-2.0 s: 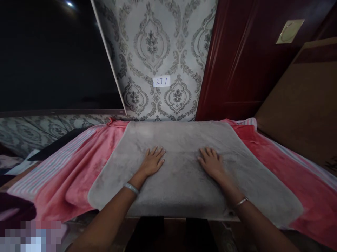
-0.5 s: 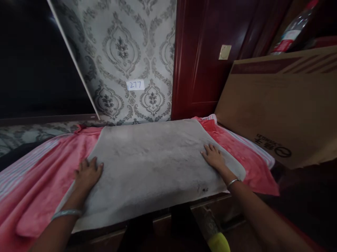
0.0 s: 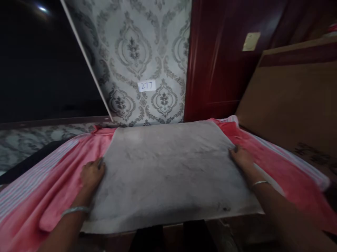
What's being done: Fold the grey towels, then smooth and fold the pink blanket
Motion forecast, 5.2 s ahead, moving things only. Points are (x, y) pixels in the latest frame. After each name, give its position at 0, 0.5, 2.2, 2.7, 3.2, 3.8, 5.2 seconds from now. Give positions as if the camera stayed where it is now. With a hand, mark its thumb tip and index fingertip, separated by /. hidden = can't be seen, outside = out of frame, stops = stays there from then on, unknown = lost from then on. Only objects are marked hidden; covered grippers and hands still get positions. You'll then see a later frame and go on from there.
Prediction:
left hand: (102, 163)/(99, 159) (104, 166)/(106, 161) (100, 161)/(101, 160) (95, 162)/(95, 165) (97, 164)/(98, 166) (112, 165)/(113, 165) unknown

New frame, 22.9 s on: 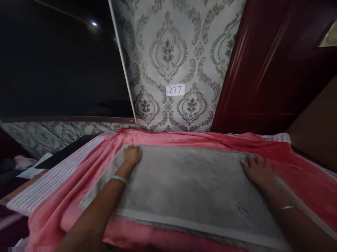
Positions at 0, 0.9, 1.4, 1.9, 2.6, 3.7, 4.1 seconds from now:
grey towel: (190, 183) (190, 183) (190, 183) (194, 186) (195, 180) (183, 175) (183, 175)
left hand: (142, 149)/(140, 148) (128, 151)/(131, 146) (156, 169)/(156, 159) (156, 171)/(159, 164) (204, 209)/(212, 212) (229, 188)/(232, 174) (228, 193)/(232, 180)
right hand: (240, 158)/(242, 154) (256, 161)/(256, 155) (243, 180)/(245, 170) (327, 219)/(317, 214) (336, 223)/(325, 215) (246, 192)/(242, 176) (246, 170)/(244, 160)

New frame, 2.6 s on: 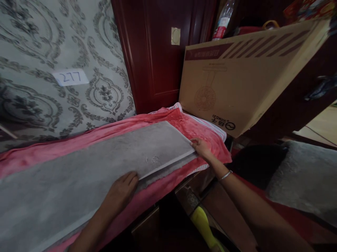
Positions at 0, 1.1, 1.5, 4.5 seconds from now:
grey towel: (113, 167) (106, 170) (106, 170) (111, 184)
left hand: (131, 183)/(139, 180) (150, 156)/(151, 145) (151, 160)/(152, 149) outside
right hand: (191, 143)/(189, 142) (159, 152)/(157, 143) (158, 138)/(158, 132) unknown

